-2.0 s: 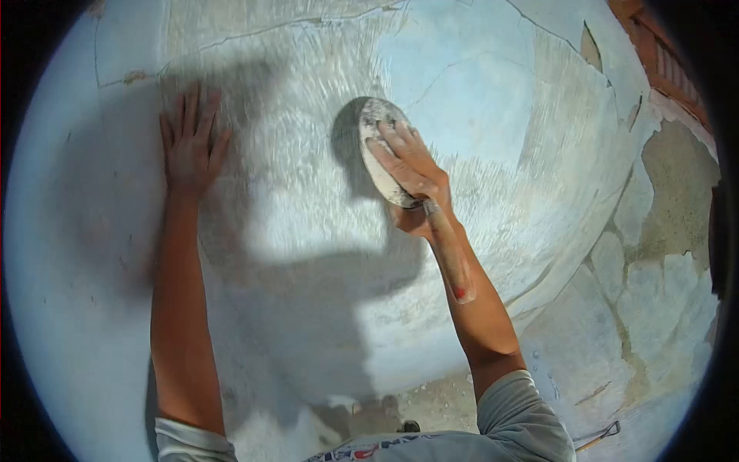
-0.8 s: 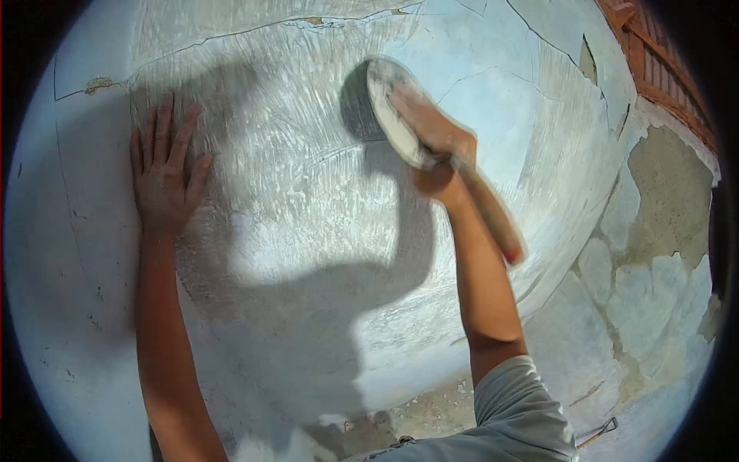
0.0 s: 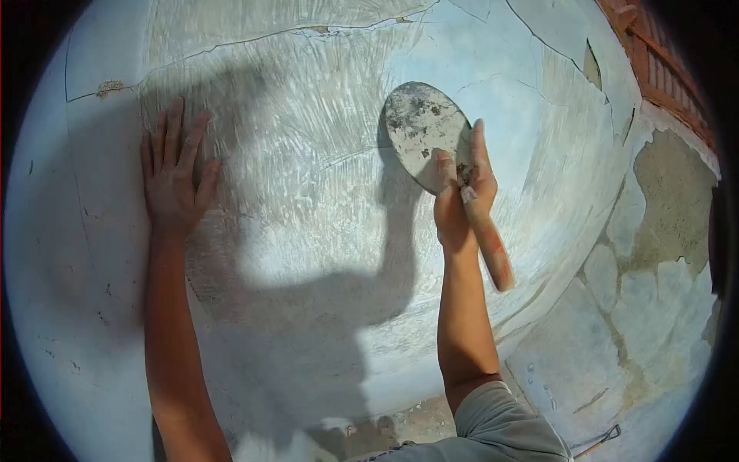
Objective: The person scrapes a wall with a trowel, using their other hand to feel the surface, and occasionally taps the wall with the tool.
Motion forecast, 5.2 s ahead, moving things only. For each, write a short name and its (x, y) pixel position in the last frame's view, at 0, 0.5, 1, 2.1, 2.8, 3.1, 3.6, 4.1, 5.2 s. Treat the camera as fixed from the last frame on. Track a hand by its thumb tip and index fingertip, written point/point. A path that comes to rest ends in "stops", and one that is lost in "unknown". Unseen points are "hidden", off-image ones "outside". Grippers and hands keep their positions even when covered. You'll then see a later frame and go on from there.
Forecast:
oval-bladed trowel with wooden handle: (455, 179) (466, 173) (447, 185) (452, 140) (436, 198) (450, 118) (452, 120) (462, 118) (462, 157)
right hand: (441, 146)/(478, 115) (455, 136)/(490, 114) (440, 151)/(470, 132) (448, 103)/(476, 92) (430, 163)/(461, 146) (443, 90)/(475, 79) (442, 89)/(475, 76) (448, 92)/(481, 81) (440, 128)/(473, 107)

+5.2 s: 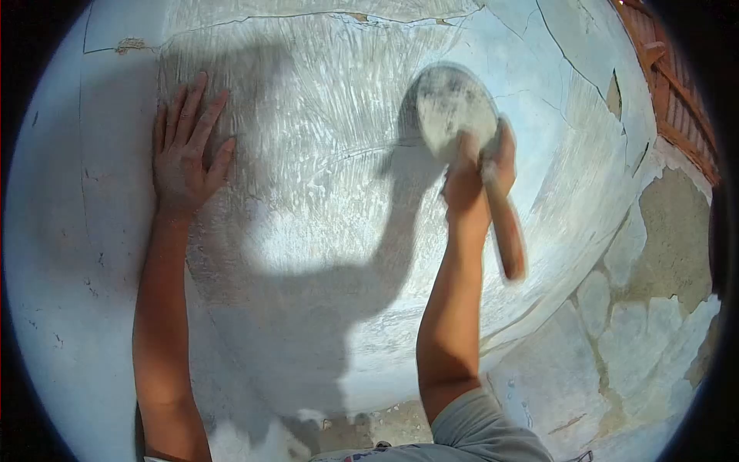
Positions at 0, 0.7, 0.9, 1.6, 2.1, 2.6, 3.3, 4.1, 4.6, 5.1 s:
oval-bladed trowel with wooden handle: (483, 167) (477, 181) (499, 124) (470, 200) (475, 184) (468, 176) (458, 188) (470, 131) (466, 147) (448, 194)
right hand: (466, 135)/(500, 120) (468, 142)/(501, 128) (483, 100)/(509, 90) (466, 162)/(496, 146) (475, 143)/(504, 132) (470, 142)/(505, 124) (462, 146)/(490, 137) (468, 91)/(498, 93) (464, 116)/(498, 108) (449, 153)/(486, 140)

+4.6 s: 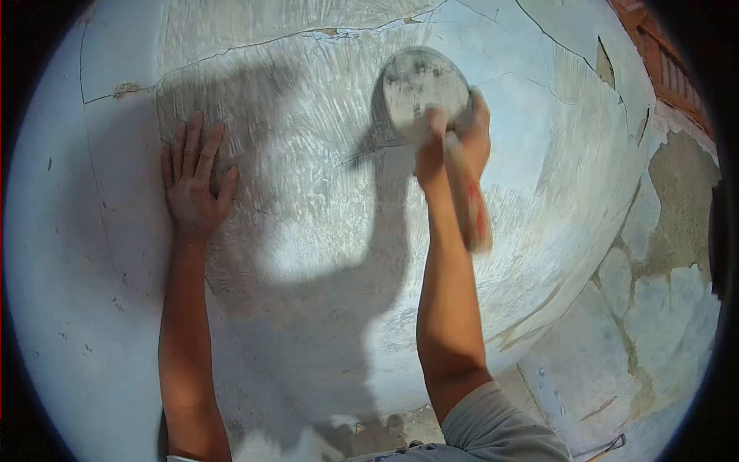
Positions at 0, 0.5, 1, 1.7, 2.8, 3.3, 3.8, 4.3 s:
oval-bladed trowel with wooden handle: (448, 139) (437, 186) (427, 204) (431, 133) (435, 197) (424, 383) (447, 396) (472, 404)
left hand: (226, 165)/(219, 126) (226, 164)/(218, 124) (229, 166)/(220, 126) (230, 168)/(221, 127) (229, 169)/(220, 129) (237, 167)/(222, 127) (441, 180)/(457, 149) (355, 332)/(340, 304)
right hand: (439, 109)/(475, 95) (431, 147)/(468, 129) (428, 154)/(463, 137) (430, 105)/(474, 98) (431, 162)/(433, 145) (422, 378)/(421, 369) (439, 392)/(437, 384) (479, 389)/(465, 400)

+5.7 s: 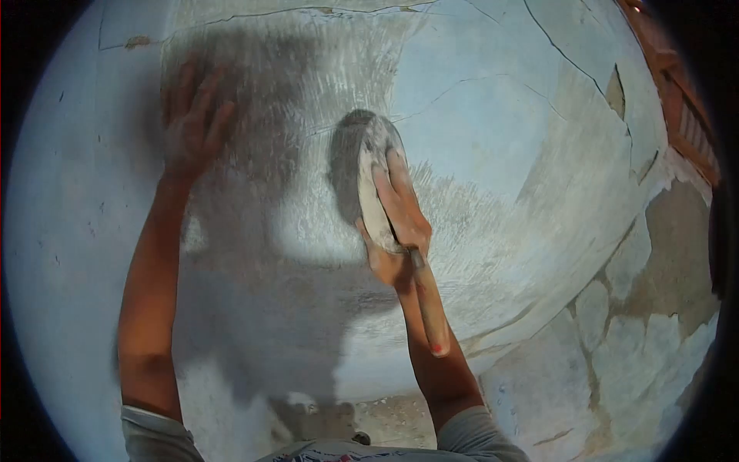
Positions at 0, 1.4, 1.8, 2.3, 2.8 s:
oval-bladed trowel with wooden handle: (402, 245) (389, 210) (401, 200) (434, 175) (405, 202)
right hand: (357, 212)/(375, 165) (367, 165)/(394, 137) (388, 158)/(413, 130) (399, 137)/(424, 106) (385, 165)/(394, 134)

